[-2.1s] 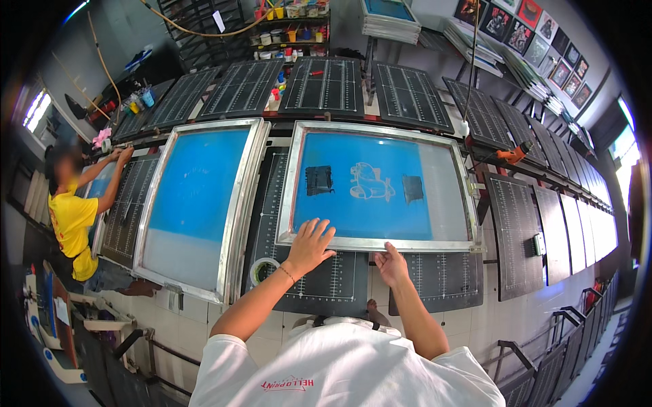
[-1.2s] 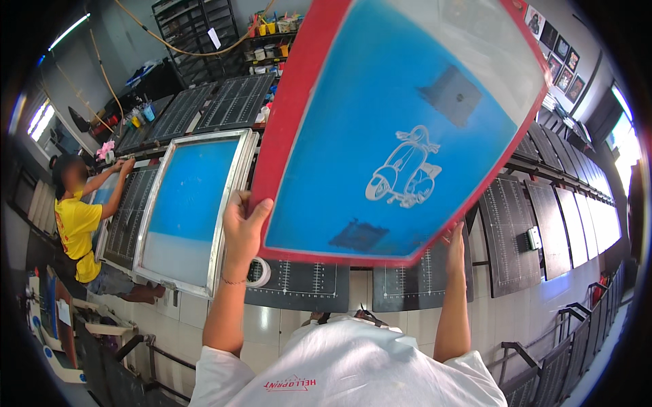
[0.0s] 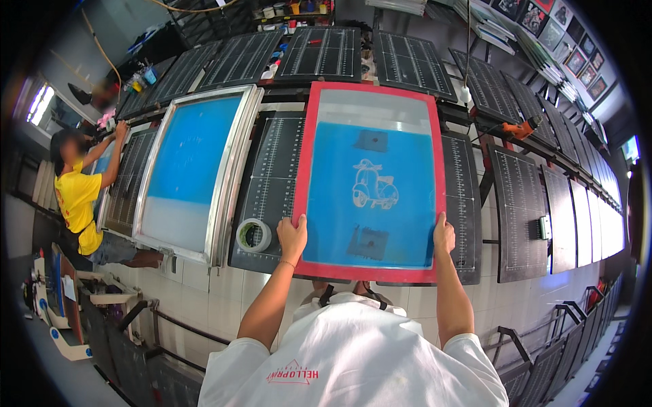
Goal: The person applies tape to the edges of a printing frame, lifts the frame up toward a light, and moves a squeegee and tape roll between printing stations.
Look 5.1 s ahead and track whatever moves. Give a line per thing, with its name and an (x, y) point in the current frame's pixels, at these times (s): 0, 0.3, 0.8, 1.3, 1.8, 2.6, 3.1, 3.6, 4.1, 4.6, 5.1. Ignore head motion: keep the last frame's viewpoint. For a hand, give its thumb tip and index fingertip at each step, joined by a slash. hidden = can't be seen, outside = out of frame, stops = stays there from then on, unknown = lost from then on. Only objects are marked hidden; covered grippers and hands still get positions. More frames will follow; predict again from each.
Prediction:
roll of clear tape: (254, 236) (254, 236) (280, 226) (335, 227) (276, 303) (270, 245) (274, 257) (275, 257) (278, 255) (292, 255) (295, 257)
left hand: (303, 216)/(295, 222) (296, 236)/(283, 228) (290, 245)/(284, 237) (335, 253)/(329, 236) (300, 355)/(309, 355) (270, 234)/(272, 232) (274, 244)/(276, 241) (277, 245)/(278, 244) (280, 242)/(282, 240) (296, 243)/(298, 241) (310, 296)/(325, 295)
right hand: (444, 212)/(443, 224) (450, 217)/(448, 224) (355, 223)/(355, 200) (363, 225)/(366, 219) (459, 352)/(474, 362) (445, 342)/(454, 340) (379, 242)/(381, 241) (379, 243)/(382, 241) (384, 242)/(394, 236) (384, 216)/(375, 217) (415, 301)/(425, 305)

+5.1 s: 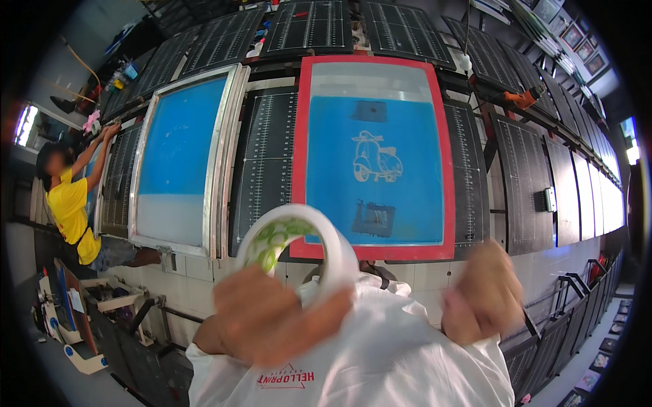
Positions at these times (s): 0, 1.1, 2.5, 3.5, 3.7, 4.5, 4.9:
roll of clear tape: (297, 260) (255, 210) (287, 249) (284, 256) (283, 256) (334, 213) (369, 214)
left hand: (319, 299)/(337, 299) (260, 226)/(264, 207) (284, 236)/(287, 233) (280, 243)/(281, 240) (278, 245)/(280, 241) (337, 215)/(341, 197) (376, 228)/(378, 199)
right hand: (438, 295)/(448, 299) (507, 361)/(499, 361) (386, 108)/(387, 107) (385, 111)/(396, 100) (359, 128)/(374, 107) (369, 192)/(364, 178) (427, 208)/(428, 206)

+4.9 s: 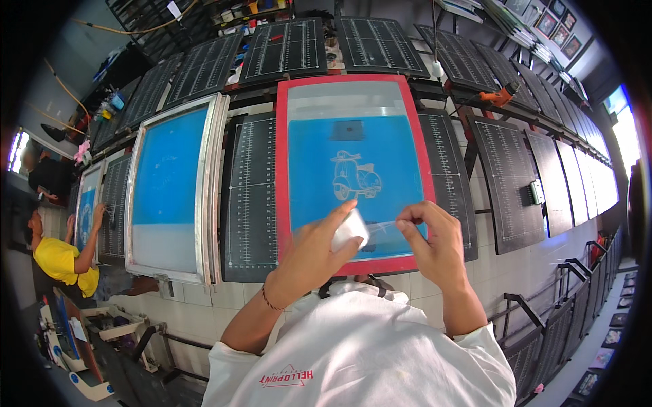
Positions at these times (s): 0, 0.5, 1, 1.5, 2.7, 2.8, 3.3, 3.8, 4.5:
roll of clear tape: (348, 232) (317, 348) (255, 194) (248, 217) stops
left hand: (355, 245)/(356, 217) (339, 402)/outside (261, 200)/(260, 182) (289, 224)/(282, 225) (578, 156)/(566, 154) (602, 153)/(587, 151) unknown
right hand: (402, 222)/(403, 221) (544, 396)/(504, 406) (492, 260)/(491, 244) (444, 214)/(448, 208) unknown

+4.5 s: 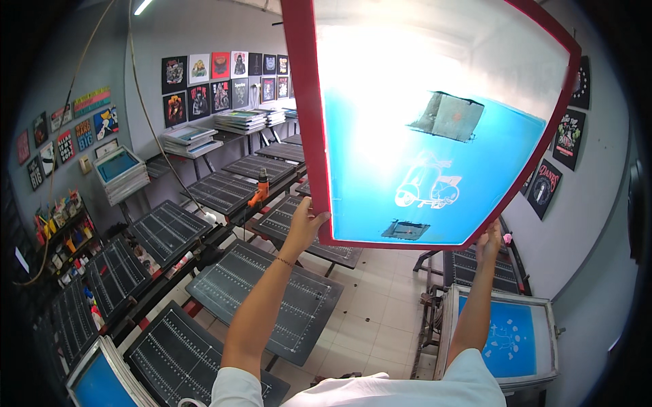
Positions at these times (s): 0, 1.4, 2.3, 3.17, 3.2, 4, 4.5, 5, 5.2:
blue printing screen with scooter design: (433, 137) (375, 129) (361, 51) (331, 51) (334, 52) (413, 57) (413, 64) (408, 70) (396, 68)
left hand: (329, 211)/(325, 203) (298, 210)/(295, 202) (249, 110)/(261, 110) (236, 125)/(250, 122) (238, 125)/(253, 122) (328, 105)/(332, 110) (315, 121)/(320, 122) (300, 121)/(307, 123) (295, 121)/(301, 120)
right hand: (492, 221)/(490, 211) (487, 197)/(488, 185) (530, 101)/(534, 96) (483, 133)/(496, 104) (484, 133)/(497, 105) (456, 150)/(474, 122) (459, 157)/(468, 150) (452, 149)/(459, 154) (450, 149)/(457, 155)

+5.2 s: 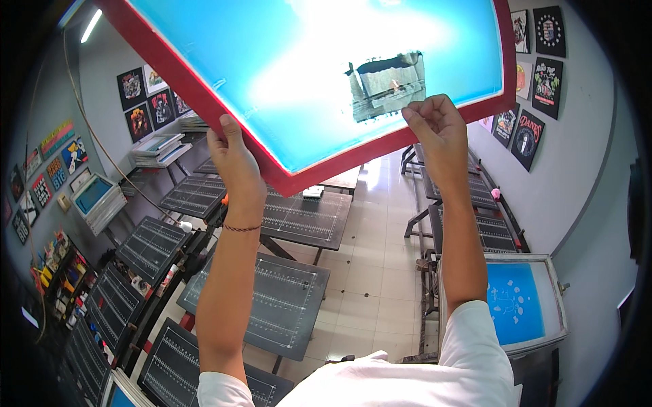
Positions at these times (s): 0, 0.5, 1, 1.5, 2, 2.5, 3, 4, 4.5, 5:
blue printing screen with scooter design: (331, 31) (322, 30) (320, 30) (323, 32) (316, 36) (334, 52) (362, 86) (409, 121) (410, 124) (413, 130)
left hand: (222, 116)/(233, 113) (213, 121)/(229, 120) (210, 126)/(222, 118) (209, 130)/(222, 121) (207, 133)/(221, 127) (243, 166)/(246, 157) (275, 193)/(277, 194) (307, 221)/(304, 217) stops
right hand: (407, 111)/(418, 117) (401, 118)/(410, 120) (395, 135)/(398, 94) (380, 154)/(383, 102) (388, 157)/(384, 102) (389, 163)/(389, 109) (346, 214)/(337, 164) (385, 87)/(381, 46) (381, 84)/(380, 45) (362, 73)/(414, 13)

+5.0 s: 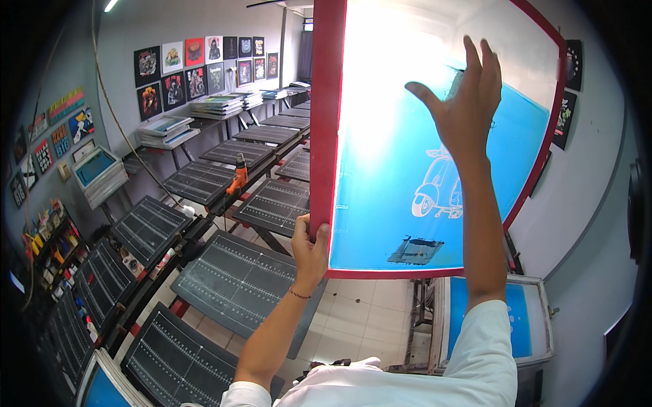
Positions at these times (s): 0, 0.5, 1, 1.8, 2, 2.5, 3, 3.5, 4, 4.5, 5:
blue printing screen with scooter design: (438, 144) (429, 143) (372, 127) (333, 220) (355, 232) (455, 296) (476, 331) (483, 331) (493, 317) (493, 311) (493, 311)
left hand: (328, 223)/(321, 219) (321, 227)/(317, 226) (285, 182)/(300, 186) (338, 299)/(363, 311) (293, 313)/(310, 320) (264, 300)/(275, 311) (295, 313)/(299, 320) (284, 327)/(287, 333) (260, 342)/(265, 348) (233, 345)/(241, 348) (215, 346)/(220, 348)
right hand: (405, 84)/(464, 38) (421, 95)/(481, 56) (544, 239)/(537, 230) (405, 272)/(385, 270) (422, 283)/(405, 280) (474, 355)/(463, 360) (493, 378)/(480, 387) (501, 377)/(484, 385) (527, 357)/(507, 376) (342, 236)/(345, 243) (304, 191)/(309, 195)

